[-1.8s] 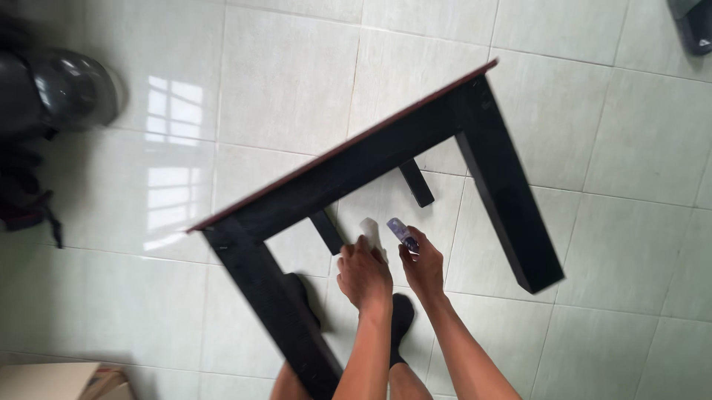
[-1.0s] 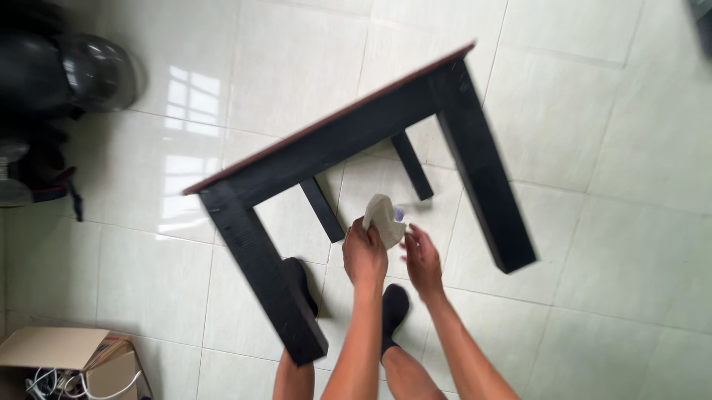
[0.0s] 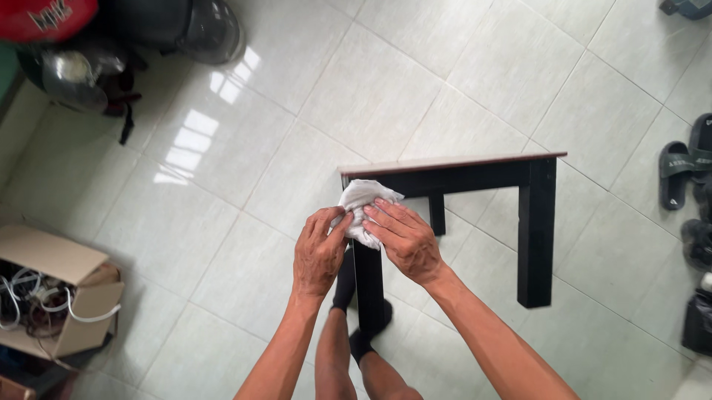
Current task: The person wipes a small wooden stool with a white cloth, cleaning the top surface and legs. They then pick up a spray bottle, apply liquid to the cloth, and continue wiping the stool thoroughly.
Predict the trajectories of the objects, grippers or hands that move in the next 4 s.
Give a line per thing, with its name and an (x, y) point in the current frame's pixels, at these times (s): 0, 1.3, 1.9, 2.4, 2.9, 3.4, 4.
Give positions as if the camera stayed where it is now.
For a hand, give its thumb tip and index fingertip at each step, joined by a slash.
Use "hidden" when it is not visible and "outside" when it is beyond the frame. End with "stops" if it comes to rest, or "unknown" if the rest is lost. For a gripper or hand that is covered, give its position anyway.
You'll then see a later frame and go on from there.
white cloth: (365, 208) (361, 253) (358, 314) (357, 205) (377, 230) (401, 247) (349, 219)
left hand: (340, 240)/(350, 217) (352, 245)/(341, 243) (351, 306)/(339, 305) (346, 192)/(338, 183) (358, 244)/(354, 230) (369, 238)/(371, 238) (341, 202)/(328, 196)
right hand: (380, 232)/(366, 226) (370, 253)/(365, 242) (366, 309)/(361, 297) (352, 208)/(373, 171) (382, 249)/(404, 216) (418, 247)/(415, 245) (358, 212)/(358, 198)

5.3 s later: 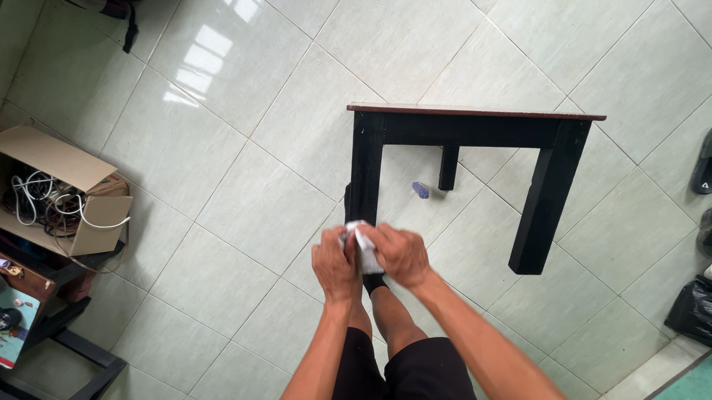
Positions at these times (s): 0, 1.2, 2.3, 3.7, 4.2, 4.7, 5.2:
white cloth: (364, 244) (552, 164) (538, 202) (563, 216) (597, 120) (558, 256) (576, 175)
left hand: (352, 233)/(345, 232) (553, 155)/(545, 149) (537, 197)/(525, 188) (573, 207)/(558, 194) (621, 110)/(599, 101) (559, 248)/(551, 239) (562, 164)/(555, 161)
right hand: (372, 241)/(363, 224) (567, 167)/(568, 148) (549, 205)/(563, 188) (565, 207)/(572, 203) (600, 105)/(588, 106) (567, 242)/(566, 239) (583, 161)/(592, 153)

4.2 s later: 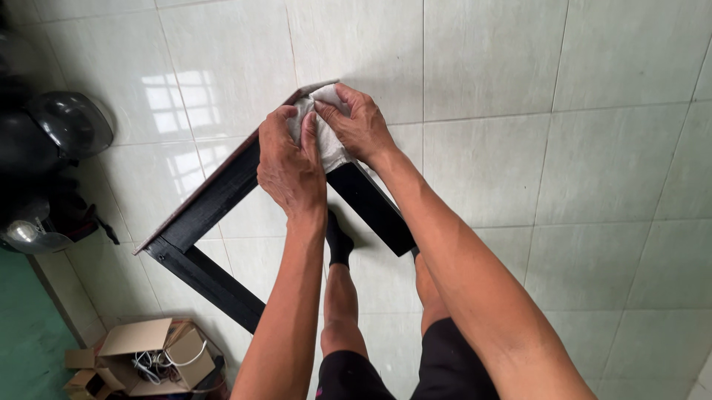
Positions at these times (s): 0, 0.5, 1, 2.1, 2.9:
white cloth: (322, 126) (400, 273) (338, 203) (399, 282) (335, 222)
left hand: (314, 117)/(295, 119) (390, 270)/(380, 264) (324, 196)/(322, 193) (376, 272)/(377, 266) (313, 220)/(313, 215)
right hand: (316, 105)/(317, 106) (402, 251)/(405, 243) (323, 195)/(318, 187) (406, 268)/(389, 265) (329, 199)/(334, 190)

